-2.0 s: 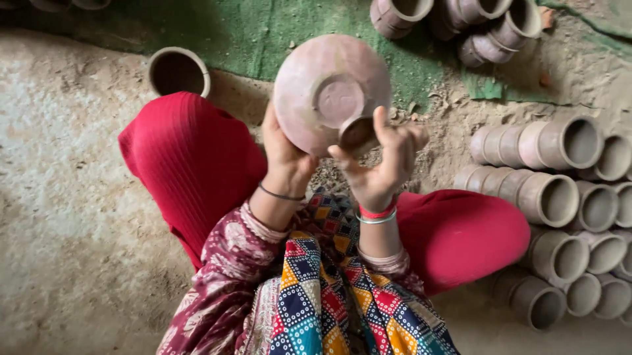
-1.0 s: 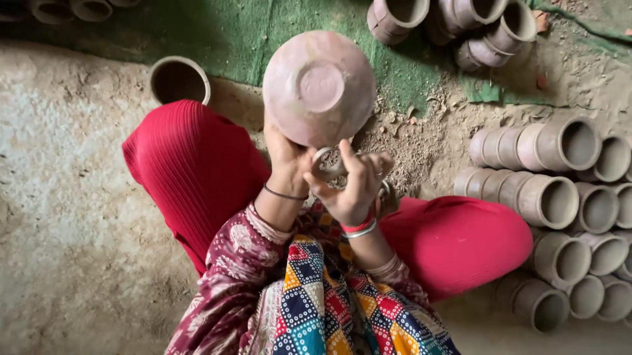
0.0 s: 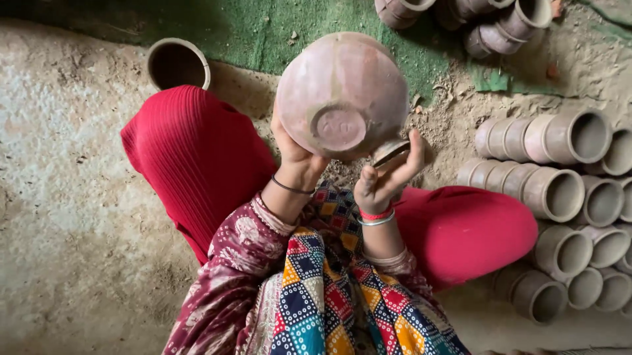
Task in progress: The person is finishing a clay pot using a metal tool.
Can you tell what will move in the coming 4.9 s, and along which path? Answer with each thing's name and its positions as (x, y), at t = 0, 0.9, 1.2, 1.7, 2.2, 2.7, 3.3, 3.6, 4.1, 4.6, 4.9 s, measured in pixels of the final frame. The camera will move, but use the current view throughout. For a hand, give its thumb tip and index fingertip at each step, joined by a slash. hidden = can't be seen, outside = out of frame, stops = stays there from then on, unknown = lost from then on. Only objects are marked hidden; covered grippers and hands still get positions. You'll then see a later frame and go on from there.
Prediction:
wide pinkish clay pot: (343, 96) (347, 116) (353, 118) (377, 138) (379, 150) (386, 149) (362, 137) (356, 137) (357, 134) (369, 145) (361, 141)
metal ring scraping tool: (391, 155) (442, 165) (393, 178) (378, 172) (417, 156) (457, 139) (385, 162) (381, 160) (366, 169) (421, 152) (388, 144)
left hand: (280, 95)/(311, 78) (298, 107)/(331, 96) (290, 115)/(323, 98) (355, 125)/(347, 147) (361, 154)/(332, 159) (371, 170)/(369, 165) (342, 183)/(366, 139) (346, 182)/(364, 142) (347, 169)/(350, 153) (355, 150)/(367, 155) (351, 159)/(364, 152)
right hand: (370, 173)/(418, 133) (443, 199)/(469, 152) (373, 195)/(420, 163) (352, 168)/(379, 145) (423, 139)/(402, 116) (450, 149)/(465, 108) (361, 176)/(394, 136) (354, 168)/(383, 136) (343, 170)/(364, 147) (410, 167)/(429, 125) (382, 160)/(379, 120)

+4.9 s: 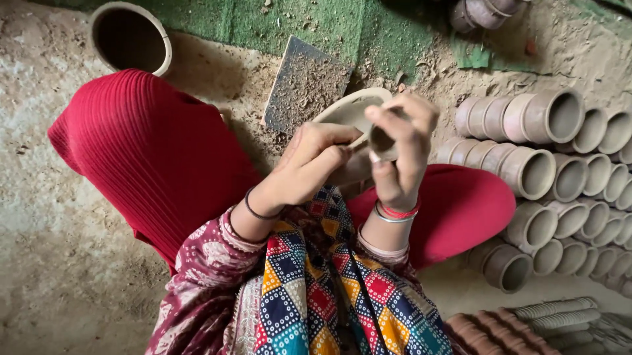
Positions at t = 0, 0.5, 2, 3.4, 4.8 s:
wide pinkish clay pot: (352, 130) (347, 129) (358, 136) (364, 137) (372, 122)
metal ring scraping tool: (385, 138) (367, 151) (431, 176) (397, 164) hidden
left hand: (341, 150)/(354, 142) (339, 160)/(341, 146) (340, 158)/(350, 144) (349, 135)/(334, 154) (357, 141)/(334, 150)
right hand: (379, 157)/(375, 110) (357, 171)/(347, 135) (415, 185)/(441, 150) (410, 171)/(423, 117) (415, 131)/(402, 98)

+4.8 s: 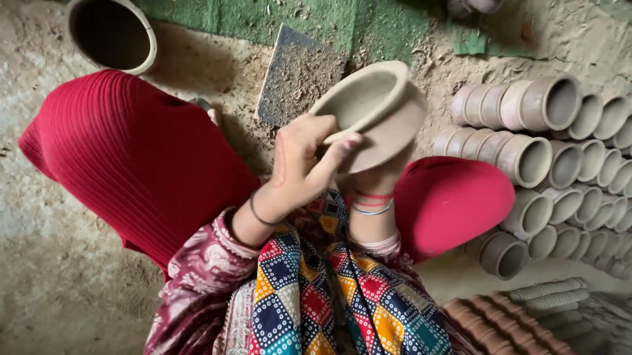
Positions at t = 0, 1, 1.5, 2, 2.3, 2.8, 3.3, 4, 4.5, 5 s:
wide pinkish clay pot: (369, 116) (344, 130) (356, 147) (399, 176) (414, 183) (402, 159) (364, 127) (358, 130) (358, 138) (351, 162)
metal ring scraping tool: hidden (365, 166) (421, 118) (424, 104) (392, 98) (405, 97) (384, 163) (366, 163) (375, 186) (346, 197)
left hand: (354, 138)/(330, 147) (327, 122)/(317, 156) (339, 129)/(327, 160) (357, 186)/(356, 163) (365, 191)/(370, 166) (357, 171)/(340, 167) (322, 138)/(321, 143) (344, 139)/(324, 145) (339, 124)/(315, 145) (350, 189)/(343, 180)
right hand: (414, 124)/(400, 90) (334, 170)/(372, 129) (428, 130)/(425, 87) (446, 107)/(427, 89) (405, 108)/(396, 85) (422, 98)/(397, 74) (360, 173)/(395, 130) (344, 168)/(378, 131) (352, 173)/(377, 148) (347, 203)/(373, 151)

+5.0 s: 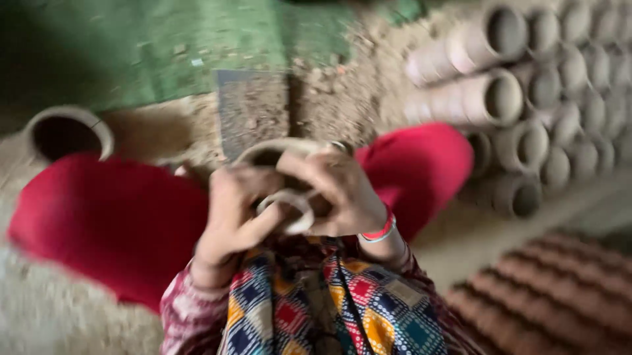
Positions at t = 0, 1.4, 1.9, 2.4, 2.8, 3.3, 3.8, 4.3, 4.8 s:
wide pinkish clay pot: (284, 177) (492, 140) (481, 163) stops
metal ring scraping tool: (285, 212) hidden (328, 236) (251, 30) outside outside (298, 48) (287, 70) (278, 103)
wide pinkish clay pot: hidden hidden outside outside outside outside (206, 86) (201, 97) (207, 112)
right hand: (293, 217)/(292, 162) (472, 144)/(502, 129) (330, 249)/(306, 191) (256, 31)/(245, 30) outside outside (285, 60)/(282, 60) (298, 65)/(284, 37) (270, 106)/(279, 56)

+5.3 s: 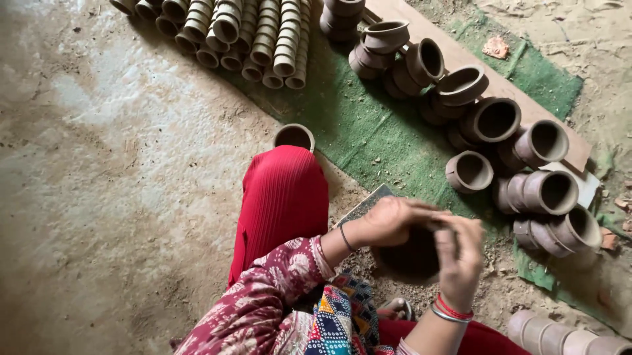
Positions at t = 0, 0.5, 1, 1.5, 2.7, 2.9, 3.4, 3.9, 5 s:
metal ring scraping tool: (478, 235) (476, 233) (430, 228) (490, 244) (473, 247) (457, 246) (462, 251) (490, 261) (459, 249)
wide pinkish clay pot: (410, 247) (422, 222) (392, 251) (437, 225) (431, 231) (427, 235) (426, 234) (452, 236) (437, 238)
left hand: (401, 225)/(442, 209) (400, 201)/(410, 142) (407, 233)/(441, 173) (420, 213)/(445, 176) (414, 209)/(438, 152) (412, 224)/(454, 165) (440, 222)/(461, 150) (411, 219)/(458, 192) (412, 215)/(453, 172)
right hand: (439, 230)/(441, 217) (467, 233)/(482, 216) (420, 230)/(425, 214) (462, 233)/(488, 227) (461, 242)/(473, 226) (438, 242)/(454, 228) (451, 248)/(469, 231) (474, 256)/(499, 245) (450, 244)/(460, 233)

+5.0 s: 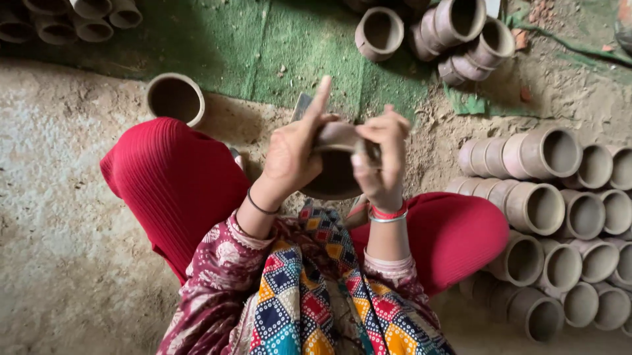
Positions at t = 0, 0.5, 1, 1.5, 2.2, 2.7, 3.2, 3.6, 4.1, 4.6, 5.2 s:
metal ring scraping tool: (366, 155) (364, 158) (362, 162) (359, 165) (335, 146) (353, 153) (349, 156) (345, 166) (365, 172) (435, 158) (362, 159)
wide pinkish clay pot: (336, 161) (345, 161) (367, 150) (345, 171) (283, 100) (336, 139) (329, 136) (339, 142) (332, 140) (380, 155) (339, 137)
left hand: (311, 142)/(319, 77) (338, 132)/(311, 74) (327, 144)/(328, 162) (345, 154)/(338, 160) (234, 112)/(253, 90) (329, 139)/(333, 143) (325, 131)/(329, 131) (304, 122)/(310, 145) (290, 116)/(300, 136) (362, 159)/(350, 167) (339, 142)/(326, 157)
right hand: (355, 156)/(362, 137) (327, 144)/(370, 118) (412, 141)/(390, 111) (356, 164)/(353, 143) (334, 153)/(331, 135) (330, 156)/(363, 126) (330, 157)/(357, 134) (324, 180)/(351, 140) (359, 171)/(373, 145) (428, 170)/(453, 135) (342, 173)/(374, 136)

